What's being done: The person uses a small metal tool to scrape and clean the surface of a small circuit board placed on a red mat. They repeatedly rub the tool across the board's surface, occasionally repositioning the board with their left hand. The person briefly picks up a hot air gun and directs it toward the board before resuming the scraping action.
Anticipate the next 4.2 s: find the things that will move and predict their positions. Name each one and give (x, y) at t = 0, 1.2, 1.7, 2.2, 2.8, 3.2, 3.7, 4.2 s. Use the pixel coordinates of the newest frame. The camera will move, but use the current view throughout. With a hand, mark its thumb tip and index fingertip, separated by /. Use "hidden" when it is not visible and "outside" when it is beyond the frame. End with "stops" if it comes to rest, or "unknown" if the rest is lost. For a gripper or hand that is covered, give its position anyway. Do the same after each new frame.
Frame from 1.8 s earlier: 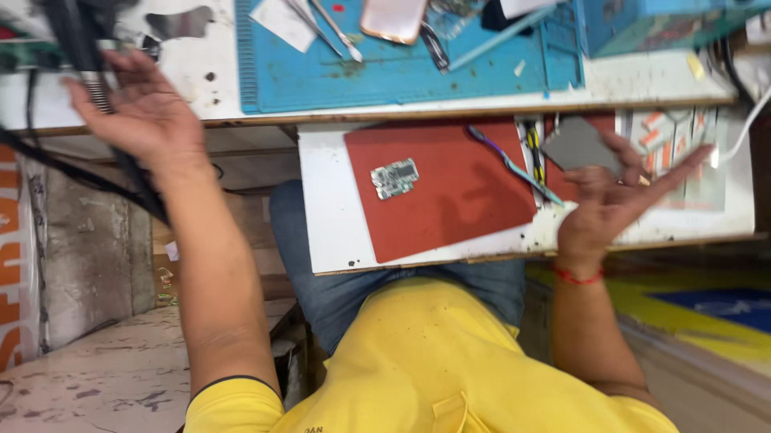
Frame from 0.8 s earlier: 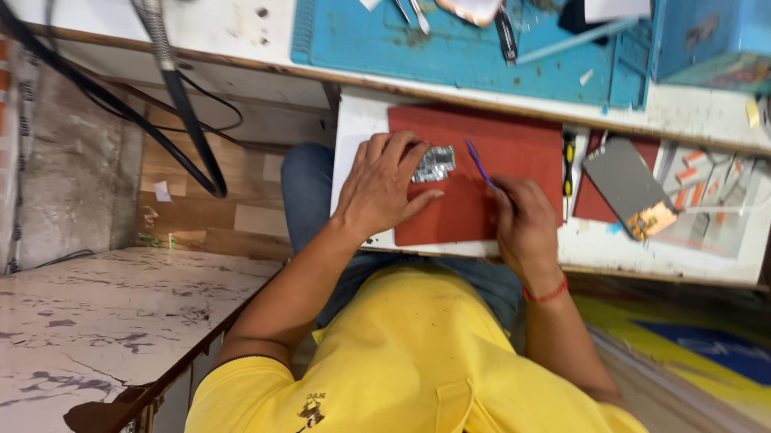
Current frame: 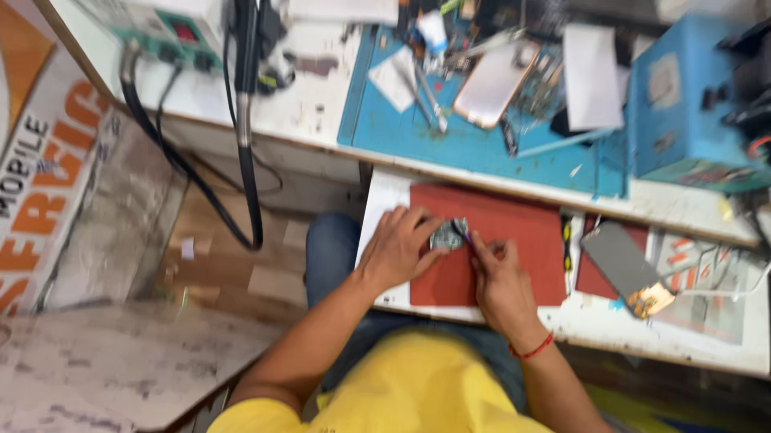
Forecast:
purple and teal toothbrush: (469, 242) (466, 251) (470, 241) (460, 242) (448, 251) (469, 234) stops

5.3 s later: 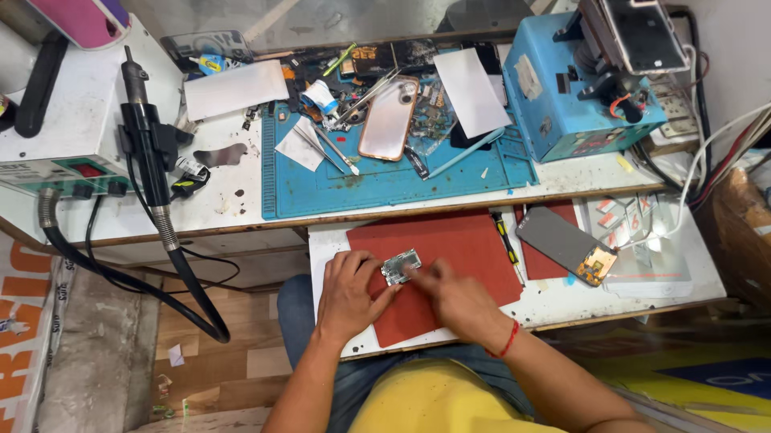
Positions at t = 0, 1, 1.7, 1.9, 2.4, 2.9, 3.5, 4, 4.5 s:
purple and teal toothbrush: (410, 272) (408, 270) (409, 264) (413, 250) (419, 251) (410, 255) (404, 268) (401, 269) (401, 277)

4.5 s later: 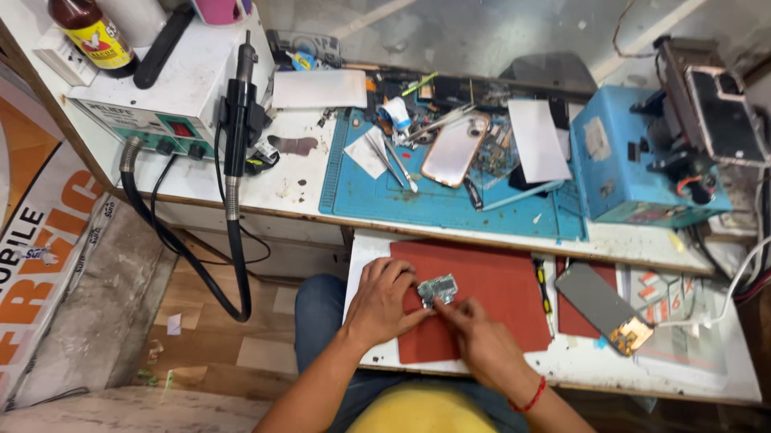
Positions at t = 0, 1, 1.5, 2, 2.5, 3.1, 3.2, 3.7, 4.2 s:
small green circuit board: (437, 290) (436, 291) (434, 289) (435, 296) (432, 303) (426, 306) (428, 303) (421, 291) (429, 287)
purple and teal toothbrush: (434, 300) (433, 301) (433, 298) (436, 300) (440, 309) (443, 297) (433, 300) (433, 283) (437, 298)
left hand: (430, 314)/(416, 281) (429, 314)/(414, 281) (429, 312)/(414, 283) (426, 317)/(415, 289) (424, 326)/(411, 295) (421, 324)/(409, 297) (419, 322)/(409, 294) (418, 308)/(407, 275) (429, 304)/(412, 275)
right hand: (464, 316)/(441, 283) (460, 319)/(439, 285) (464, 316)/(440, 285) (461, 319)/(443, 291) (461, 338)/(450, 304) (459, 334)/(441, 303) (454, 334)/(436, 303) (465, 304)/(434, 287) (476, 308)/(445, 289)

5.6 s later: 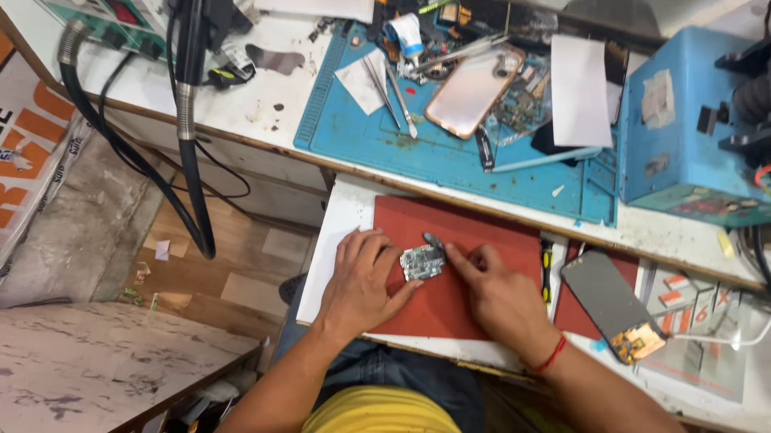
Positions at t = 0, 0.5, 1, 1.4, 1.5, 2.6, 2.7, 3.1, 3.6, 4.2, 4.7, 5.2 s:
purple and teal toothbrush: (441, 247) (436, 249) (439, 246) (426, 273) (437, 257) (425, 275) (449, 256) (434, 271) (453, 254) (467, 262) (453, 257) (448, 260)
left hand: (414, 285)/(398, 249) (412, 286)/(397, 249) (415, 286)/(400, 254) (415, 282)/(405, 247) (415, 281)/(405, 248) (420, 287)/(414, 244) (420, 283)/(413, 246) (420, 281)/(414, 246) (421, 278)/(416, 245) (420, 280)/(414, 247) stops
right hand: (471, 295)/(438, 259) (462, 296)/(429, 263) (469, 290)/(437, 256) (462, 308)/(438, 267) (455, 312)/(434, 272) (460, 311)/(440, 272) (460, 308)/(441, 267) (456, 308)/(444, 269) (474, 303)/(455, 267) (490, 310)/(461, 273) (460, 311)/(446, 271) (451, 300)/(444, 266)

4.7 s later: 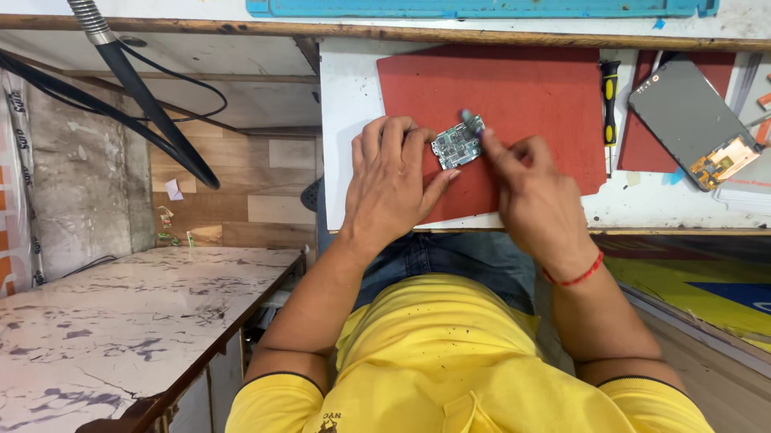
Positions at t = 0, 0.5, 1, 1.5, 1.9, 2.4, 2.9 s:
purple and teal toothbrush: (479, 130) (475, 135) (461, 156) (455, 157) (470, 142) (475, 138) (476, 130)
right hand: (499, 192)/(474, 149) (487, 182)/(472, 144) (495, 188)/(470, 148) (488, 188)/(465, 148) (495, 194)/(469, 152) (495, 188)/(465, 143) (485, 181)/(465, 139)

